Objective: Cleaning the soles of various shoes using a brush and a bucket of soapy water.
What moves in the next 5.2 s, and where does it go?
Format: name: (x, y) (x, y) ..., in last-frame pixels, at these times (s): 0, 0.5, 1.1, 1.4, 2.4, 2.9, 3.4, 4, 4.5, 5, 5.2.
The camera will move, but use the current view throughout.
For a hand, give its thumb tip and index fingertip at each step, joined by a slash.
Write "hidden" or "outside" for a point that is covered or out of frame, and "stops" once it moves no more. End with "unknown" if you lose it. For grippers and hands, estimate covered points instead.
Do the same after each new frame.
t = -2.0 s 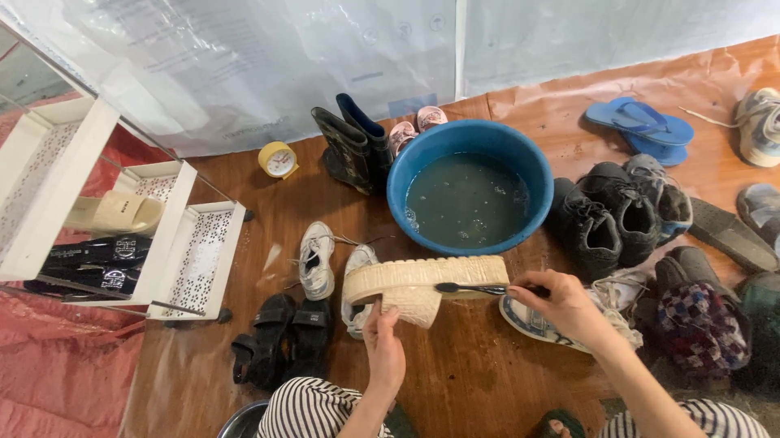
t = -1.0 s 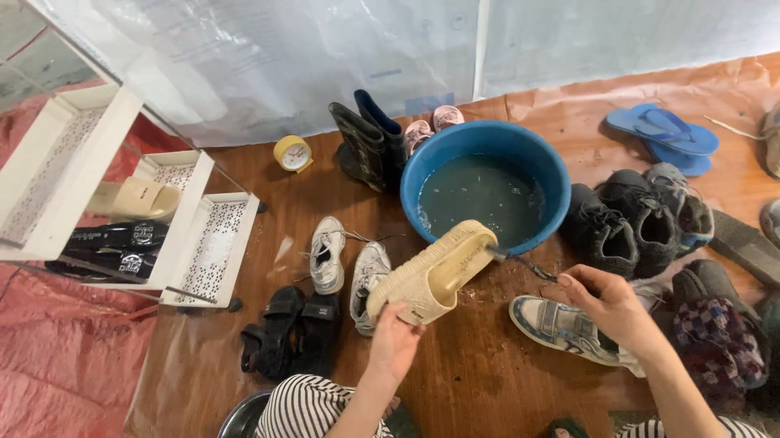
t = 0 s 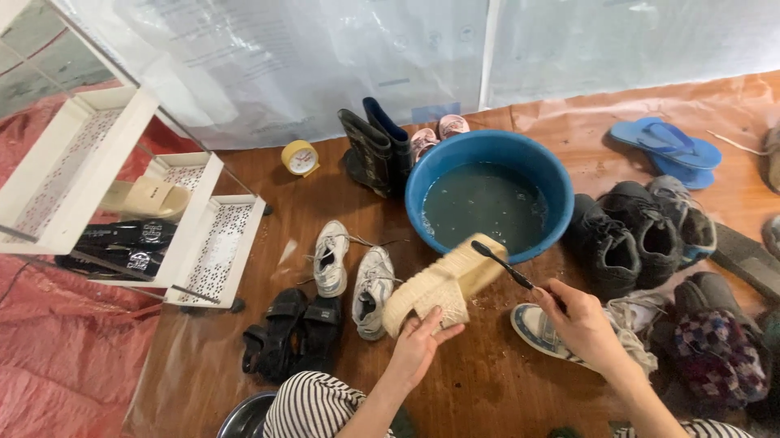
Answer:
beige platform slide sandal: (442, 285) (424, 279) (428, 278) (432, 279) (440, 285) (435, 281) (435, 282) (433, 284) (437, 285) stops
black toothbrush: (512, 271) (501, 289) (486, 307) (539, 260) (549, 252) (541, 259) (543, 257) (529, 271) (560, 251) (553, 253) (500, 298)
left hand: (435, 313)/(437, 316) (439, 323)/(441, 312) (439, 327)/(439, 312) (441, 329)/(444, 315) (444, 336)/(449, 320) (436, 327)/(445, 314) (428, 321)/(441, 314) (425, 320)/(436, 304) (427, 324)/(438, 310) (435, 332)/(440, 316) (438, 331)/(443, 317)
right hand: (538, 299)/(539, 304) (516, 313)/(513, 314) (513, 325)/(514, 331) (559, 291)/(554, 288) (561, 281)/(557, 281) (553, 283)/(547, 283) (560, 281)/(555, 280) (546, 289)/(542, 291) (575, 283)/(568, 287) (566, 281)/(562, 286) (527, 310)/(526, 315)

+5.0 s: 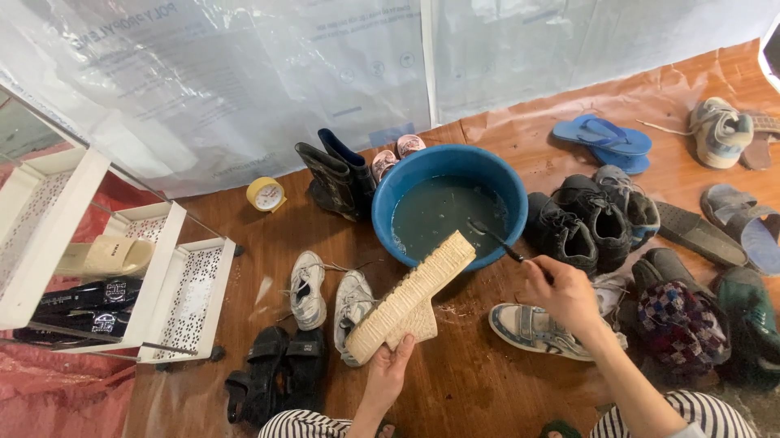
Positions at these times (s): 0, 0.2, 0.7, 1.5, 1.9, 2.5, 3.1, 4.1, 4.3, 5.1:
black toothbrush: (508, 249) (465, 299) (462, 298) (490, 267) (507, 249) (476, 291) (469, 287) (475, 282) (496, 257) (459, 288)
right hand: (523, 273)/(521, 279) (491, 307)/(492, 312) (488, 306)/(485, 311) (507, 289)/(501, 287) (522, 275)/(517, 277) (495, 302)/(492, 306) (488, 300)/(485, 302) (492, 296)/(489, 296) (510, 279)/(505, 280) (480, 300)/(477, 302)

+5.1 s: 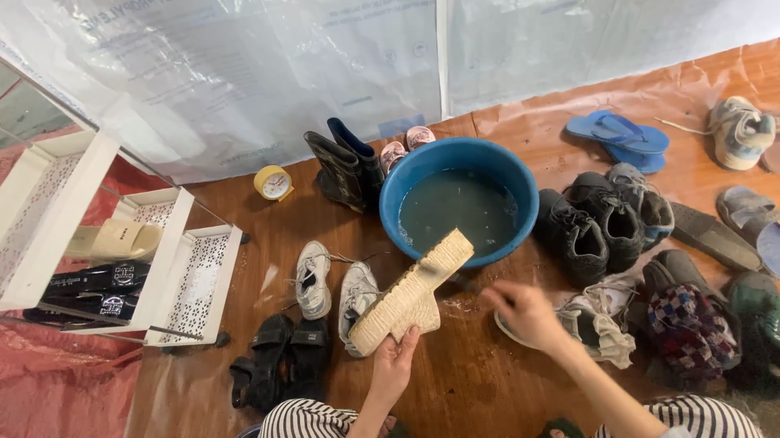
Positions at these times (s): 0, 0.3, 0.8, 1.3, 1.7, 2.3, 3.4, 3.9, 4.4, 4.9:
black toothbrush: (469, 286) (464, 301) (457, 304) (471, 288) (503, 262) (477, 284) (493, 273) (511, 250) stops
left hand: (414, 334)/(421, 326) (419, 335)/(425, 326) (421, 336)/(428, 331) (415, 336)/(422, 327) (407, 332)/(414, 318) (400, 328)/(412, 321) (409, 336)/(418, 327) (396, 327)/(406, 308) (385, 320)/(396, 309) (373, 322)/(379, 310)
right hand: (490, 299)/(487, 300) (482, 311)/(478, 314) (480, 313)/(478, 319) (494, 299)/(491, 304) (514, 282)/(507, 287) (501, 297)/(495, 297) (510, 285)/(505, 285) (530, 271)/(528, 278) (528, 274)/(524, 276) (529, 277)/(525, 279)

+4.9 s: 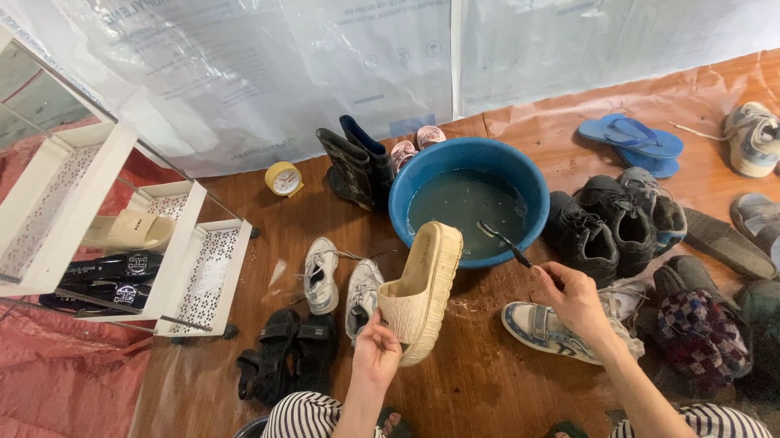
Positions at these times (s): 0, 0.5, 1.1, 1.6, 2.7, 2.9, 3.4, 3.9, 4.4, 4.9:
beige platform slide sandal: (423, 293) (427, 305) (428, 313) (431, 314) (422, 308) (428, 312) (425, 307) (427, 308) stops
black toothbrush: (514, 249) (478, 323) (498, 277) (497, 276) (486, 286) (500, 272) (475, 314) (488, 292) (484, 302) (506, 273)
left hand: (378, 320)/(384, 307) (382, 328)/(387, 318) (381, 329)/(386, 323) (382, 334)/(389, 326) (381, 331)/(389, 323) (387, 336)/(394, 324) stops
right hand: (535, 277)/(532, 279) (500, 328)/(497, 327) (514, 293)/(511, 296) (512, 292)/(509, 293) (503, 299)/(502, 304) (511, 286)/(509, 292) (497, 302)/(500, 313) (503, 302)/(504, 309) (503, 312)/(500, 317) (523, 285)/(527, 290)

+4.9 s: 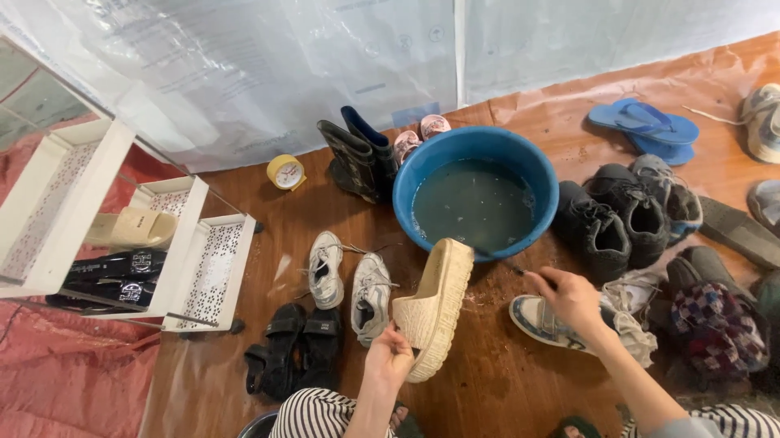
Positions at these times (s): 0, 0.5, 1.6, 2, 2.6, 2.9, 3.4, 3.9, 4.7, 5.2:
beige platform slide sandal: (435, 309) (426, 301) (418, 292) (415, 293) (416, 288) (417, 288) (409, 283) (409, 279) (412, 276) (419, 272)
black toothbrush: (513, 268) (478, 322) (502, 296) (487, 302) (503, 280) (498, 282) (491, 291) (468, 309) (466, 310) (465, 298)
left hand: (395, 330)/(399, 322) (391, 329)/(391, 311) (377, 320)/(379, 310) (379, 321)/(380, 310) (377, 316)/(383, 312) (377, 318)/(385, 310) (367, 309)/(384, 304) (368, 303)/(385, 304) (369, 304)/(387, 302) (396, 313)/(406, 298)
right hand: (531, 281)/(535, 285) (495, 327)/(501, 333) (516, 306)/(522, 319) (507, 308)/(514, 313) (520, 293)/(527, 307) (516, 294)/(519, 312) (508, 300)/(516, 329) (485, 322)/(494, 342) (482, 324)/(489, 345) (479, 315)/(485, 338)

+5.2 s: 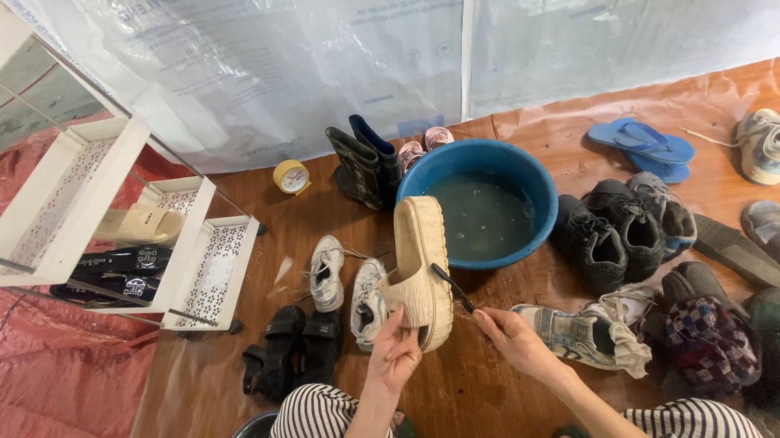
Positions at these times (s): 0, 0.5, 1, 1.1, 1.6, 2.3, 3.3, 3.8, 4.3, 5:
beige platform slide sandal: (420, 274) (419, 289) (408, 293) (412, 291) (415, 296) (424, 296) (433, 299) (440, 305) (436, 311) (414, 303)
black toothbrush: (464, 299) (459, 310) (486, 302) (474, 305) (491, 288) (480, 309) (486, 300) (497, 284) (479, 293) (457, 352)
left hand: (396, 312)/(407, 299) (391, 310)/(395, 307) (380, 310)/(377, 315) (384, 312)/(384, 312) (385, 316)/(391, 313) (392, 317)/(400, 317) (398, 320)/(408, 318) (403, 323)/(415, 323) (404, 328)/(410, 329) (385, 321)/(387, 320)
right hand: (477, 316)/(482, 339) (473, 327)/(479, 338) (502, 318)/(507, 321) (491, 322)/(495, 328) (505, 304)/(513, 313) (496, 317)/(509, 330) (502, 308)/(512, 315) (511, 293)/(526, 308) (494, 310)/(495, 321) (469, 369)/(477, 387)

